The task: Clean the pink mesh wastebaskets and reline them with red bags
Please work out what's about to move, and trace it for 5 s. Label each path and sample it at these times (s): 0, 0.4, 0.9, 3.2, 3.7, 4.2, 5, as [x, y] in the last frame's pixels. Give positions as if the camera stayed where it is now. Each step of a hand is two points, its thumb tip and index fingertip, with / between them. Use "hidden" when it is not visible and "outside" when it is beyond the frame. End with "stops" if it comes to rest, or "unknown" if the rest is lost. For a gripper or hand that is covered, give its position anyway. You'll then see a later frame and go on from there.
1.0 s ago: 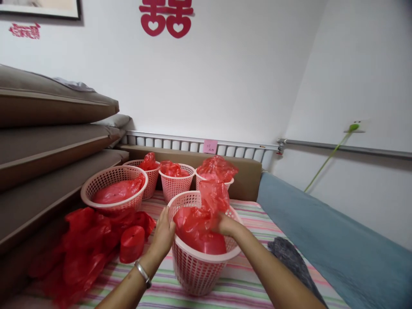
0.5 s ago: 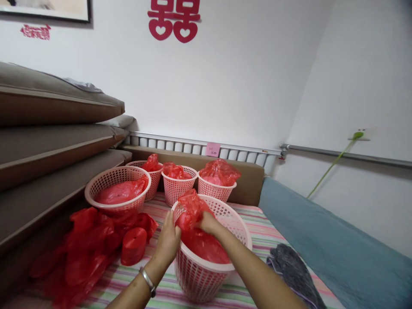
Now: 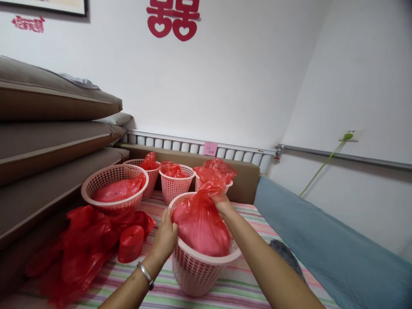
pink mesh wastebasket: [202, 253] [204, 248] [202, 240] hidden [204, 237] [209, 240] [224, 254]
filled red plastic bag: [202, 221] [212, 197] [275, 188] [251, 214] stops
gray cleaning cloth: [286, 257] [286, 257] [286, 257] [289, 264] [294, 260] [303, 253] [205, 216]
right hand: [203, 186]/[203, 183] [228, 163]/[231, 162] [299, 152]/[307, 148] [280, 270]/[287, 262] unknown

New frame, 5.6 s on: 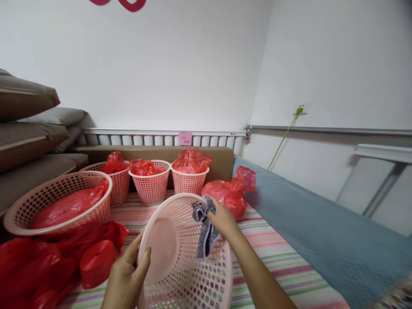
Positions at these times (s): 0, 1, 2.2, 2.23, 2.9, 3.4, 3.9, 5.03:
pink mesh wastebasket: [185, 255] [185, 265] [171, 256] [171, 257] [175, 256] [179, 254] [177, 257] [178, 267]
gray cleaning cloth: [205, 225] [208, 235] [211, 270] [209, 271] [158, 299] [173, 289] [140, 270] [185, 273]
left hand: [151, 248]/[147, 230] [155, 252]/[154, 236] [136, 239]/[136, 228] [137, 239]/[136, 228] [133, 246]/[134, 233] [134, 247]/[139, 235] [125, 251]/[135, 243] [138, 248]/[141, 233]
right hand: [210, 211]/[207, 198] [210, 219]/[212, 205] [224, 278]/[217, 257] [224, 281]/[217, 259] outside/[152, 297] [193, 270]/[185, 248] outside/[121, 293] [198, 299]/[187, 299]

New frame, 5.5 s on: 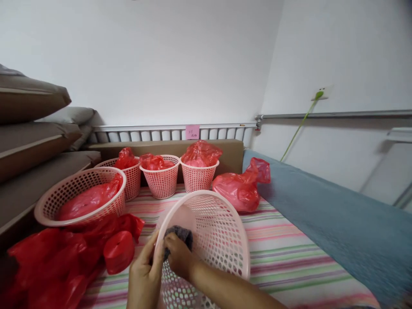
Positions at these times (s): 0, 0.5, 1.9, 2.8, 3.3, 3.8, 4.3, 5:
pink mesh wastebasket: [203, 247] [201, 246] [198, 257] [202, 263] [202, 261] [189, 244] [187, 248] [185, 260]
gray cleaning cloth: [188, 243] [177, 230] [170, 245] [216, 252] [198, 285] [169, 271] [170, 283] [167, 287]
left hand: [162, 243]/[160, 230] [159, 251]/[157, 237] [160, 248]/[158, 234] [170, 246]/[167, 230] [165, 250]/[164, 239] [149, 262]/[150, 250] [155, 224]/[153, 214] [143, 262]/[145, 247]

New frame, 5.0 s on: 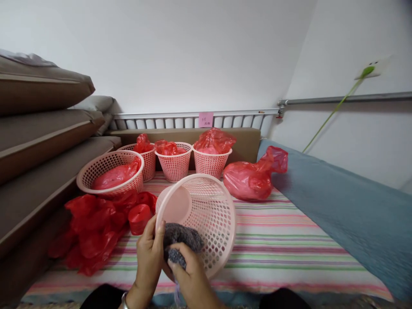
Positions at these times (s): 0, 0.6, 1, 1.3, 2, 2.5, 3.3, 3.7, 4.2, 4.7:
pink mesh wastebasket: [196, 226] [194, 225] [190, 229] [188, 226] [189, 230] [188, 228] [186, 230] [189, 227] [191, 231] [192, 232]
gray cleaning cloth: [180, 243] [185, 248] [186, 248] [175, 245] [188, 245] [173, 251] [180, 244] [183, 247] [179, 252] [184, 248]
left hand: [162, 222]/[163, 213] [168, 222]/[163, 210] [164, 220]/[163, 212] [158, 223]/[157, 215] [157, 240]/[154, 228] [157, 246]/[153, 234] [157, 217]/[155, 205] [159, 228]/[157, 218] [161, 244]/[156, 232] [161, 243]/[156, 232]
right hand: [174, 265]/[166, 251] [176, 300]/[168, 262] [187, 294]/[173, 270] [166, 274]/[155, 256] [200, 284]/[188, 278] [187, 298]/[167, 267] [185, 280]/[177, 274] [183, 276]/[173, 256] [182, 280]/[177, 263] unknown

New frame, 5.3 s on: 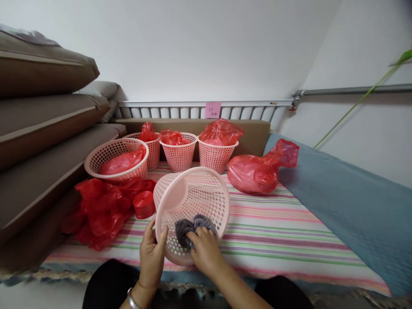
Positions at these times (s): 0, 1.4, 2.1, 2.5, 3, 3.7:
pink mesh wastebasket: [192, 214] [193, 214] [193, 209] [206, 215] [204, 214] [202, 213]
gray cleaning cloth: [193, 230] [180, 243] [198, 231] [200, 235] [195, 233] [188, 237]
left hand: [166, 227]/[160, 216] [169, 212]/[165, 199] [162, 214]/[158, 206] [175, 220]/[170, 210] unknown
right hand: [194, 250]/[186, 239] [178, 260]/[174, 236] [200, 247]/[191, 236] [194, 250]/[188, 239] [191, 253]/[183, 240] [187, 253]/[179, 235]

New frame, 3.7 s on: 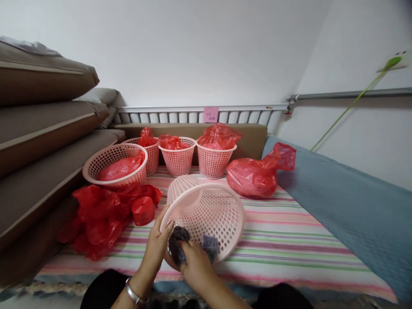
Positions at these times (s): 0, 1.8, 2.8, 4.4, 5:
gray cleaning cloth: [187, 245] [175, 241] [178, 245] [185, 250] [204, 249]
left hand: [173, 220]/[170, 208] [170, 234]/[165, 220] [170, 223]/[167, 210] unknown
right hand: [186, 262]/[178, 243] [173, 250]/[166, 234] [172, 259]/[165, 239] [179, 273]/[170, 255] [197, 255]/[192, 254]

